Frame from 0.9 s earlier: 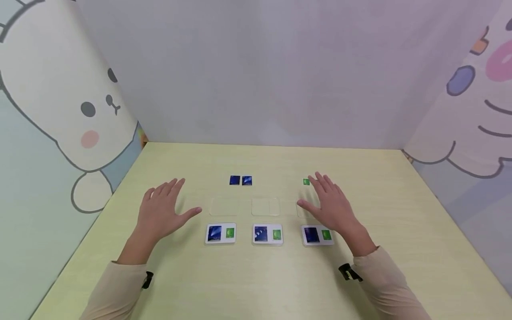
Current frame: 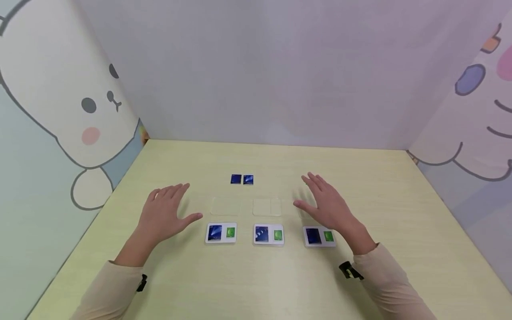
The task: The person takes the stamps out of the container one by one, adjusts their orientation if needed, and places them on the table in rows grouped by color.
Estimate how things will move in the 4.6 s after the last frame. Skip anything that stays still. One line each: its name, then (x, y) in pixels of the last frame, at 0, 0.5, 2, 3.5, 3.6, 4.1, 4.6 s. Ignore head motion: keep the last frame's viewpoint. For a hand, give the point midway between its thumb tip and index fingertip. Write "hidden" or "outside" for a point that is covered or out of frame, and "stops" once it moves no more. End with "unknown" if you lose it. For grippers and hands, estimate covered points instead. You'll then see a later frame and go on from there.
left hand: (191, 202) (193, 204) (201, 218) (206, 234) stops
right hand: (302, 192) (297, 192) (287, 199) (273, 207) (272, 209) (268, 210) (265, 212)

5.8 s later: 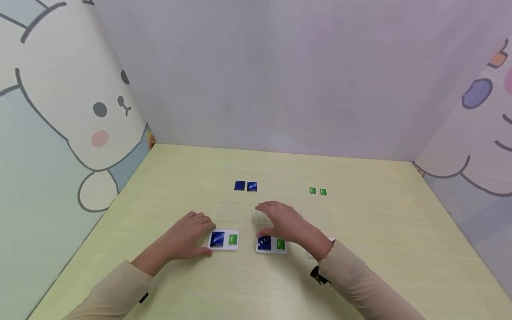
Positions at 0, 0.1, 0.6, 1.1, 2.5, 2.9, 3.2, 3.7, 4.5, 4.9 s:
right hand: (256, 225) (255, 225) (251, 226) (248, 227) (239, 229) (237, 228) (231, 230) (224, 234) (217, 239) (217, 240)

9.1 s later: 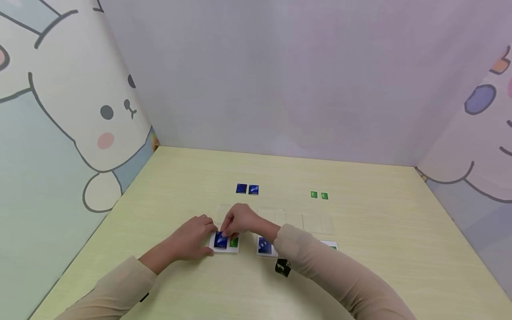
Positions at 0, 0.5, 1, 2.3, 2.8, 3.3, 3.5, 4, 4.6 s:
blue square stamp with a light streak: (221, 240) (223, 238) (226, 238) (228, 229) (230, 225) (230, 223) (230, 222) (229, 221) (230, 218)
right hand: (221, 238) (223, 236) (226, 234) (228, 226) (230, 222) (230, 219) (229, 219) (229, 218) (229, 214)

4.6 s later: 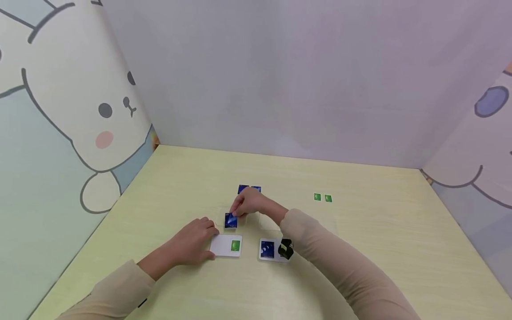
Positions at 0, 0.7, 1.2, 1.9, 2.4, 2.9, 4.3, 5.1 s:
blue square stamp with a light streak: (231, 220) (231, 213) (231, 209) (232, 200) (230, 195) (231, 193) (232, 188) (231, 188)
right hand: (231, 216) (232, 210) (232, 204) (232, 195) (231, 192) (232, 189) (232, 184) (231, 184)

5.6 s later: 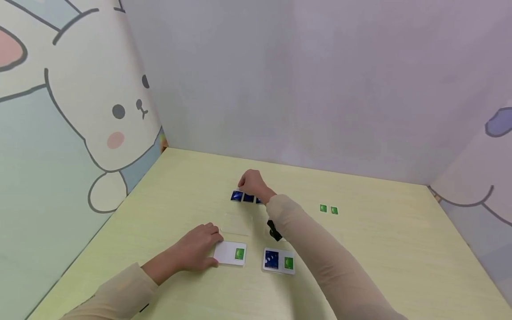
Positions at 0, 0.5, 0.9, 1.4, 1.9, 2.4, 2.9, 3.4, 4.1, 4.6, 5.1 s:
right hand: (238, 189) (240, 193) (242, 195) (248, 197) (251, 199) (256, 202) (257, 206) (259, 211) (256, 218) (252, 223) (248, 228)

